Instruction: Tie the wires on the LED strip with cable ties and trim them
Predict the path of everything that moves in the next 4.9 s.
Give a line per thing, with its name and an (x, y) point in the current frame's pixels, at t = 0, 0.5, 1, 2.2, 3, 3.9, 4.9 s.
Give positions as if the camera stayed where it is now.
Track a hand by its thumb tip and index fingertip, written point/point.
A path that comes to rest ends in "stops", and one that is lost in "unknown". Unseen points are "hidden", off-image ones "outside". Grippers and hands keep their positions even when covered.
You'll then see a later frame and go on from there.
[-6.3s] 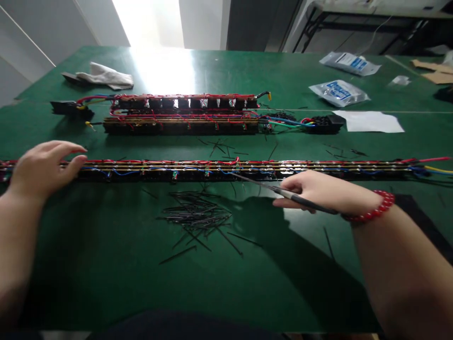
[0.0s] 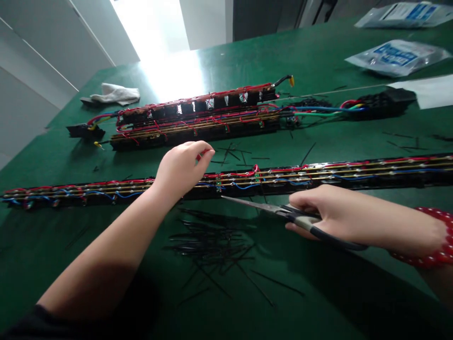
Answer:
scissors with black and grey handles: (282, 212) (286, 218) (334, 195) (306, 198) (301, 201) (295, 202) (418, 196)
left hand: (214, 154)/(215, 154) (232, 188)/(226, 175) (223, 187)/(219, 175) (255, 206)/(251, 211) (251, 207)/(251, 209) (246, 210)/(246, 213) (294, 168)/(290, 165)
right hand: (284, 226)/(302, 230) (290, 241)/(311, 236) (334, 216)/(377, 213) (307, 224)/(347, 216) (309, 228)/(337, 223) (302, 224)/(329, 223) (404, 219)/(395, 198)

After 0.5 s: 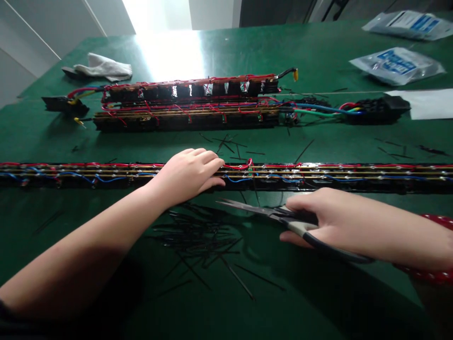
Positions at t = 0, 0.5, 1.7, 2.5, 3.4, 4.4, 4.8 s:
scissors with black and grey handles: (275, 213) (324, 194) (296, 195) (291, 198) (285, 199) (403, 200) (381, 174)
left hand: (223, 180)/(219, 167) (214, 179)/(211, 166) (246, 200)/(241, 205) (241, 201)/(241, 203) (236, 204)/(236, 206) (288, 165)/(285, 161) (287, 155)/(283, 154)
right hand: (276, 237)/(296, 233) (322, 214)/(362, 215) (295, 221)/(334, 216) (296, 225)/(322, 222) (289, 220)/(315, 221) (388, 221)/(380, 202) (390, 191)/(399, 194)

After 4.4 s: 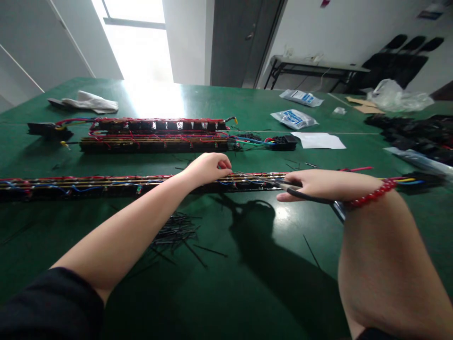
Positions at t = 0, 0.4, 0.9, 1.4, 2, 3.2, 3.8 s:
scissors with black and grey handles: (285, 187) (279, 176) (257, 179) (249, 177) (242, 176) (280, 176) (270, 187)
left hand: (231, 172)/(230, 170) (232, 167)/(230, 167) (232, 160)/(230, 163) (231, 159)/(229, 162) (233, 161)/(232, 163) (240, 191)/(237, 193) (233, 200)/(233, 206)
right hand: (275, 197)/(281, 191) (281, 184)/(290, 187) (261, 186)/(270, 184) (251, 189)/(265, 180) (242, 188)/(254, 177) (279, 187)/(298, 191) (274, 197)/(293, 199)

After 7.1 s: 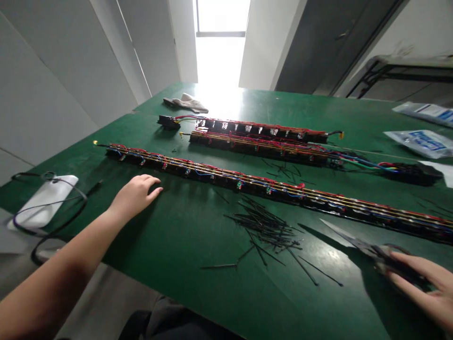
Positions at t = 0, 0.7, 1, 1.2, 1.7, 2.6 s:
scissors with black and grey handles: (369, 249) (331, 227) (333, 231) (331, 231) (331, 231) (335, 235)
left hand: (162, 188)/(160, 183) (174, 196)/(179, 198) (211, 196)/(215, 197) (217, 199)/(219, 195) (215, 199)/(214, 198) (185, 155)/(180, 151)
right hand: (386, 272)/(382, 254) (348, 241)/(343, 229) (352, 244)/(344, 232) (351, 244)/(343, 231) (350, 245)/(344, 231) (359, 247)/(348, 235)

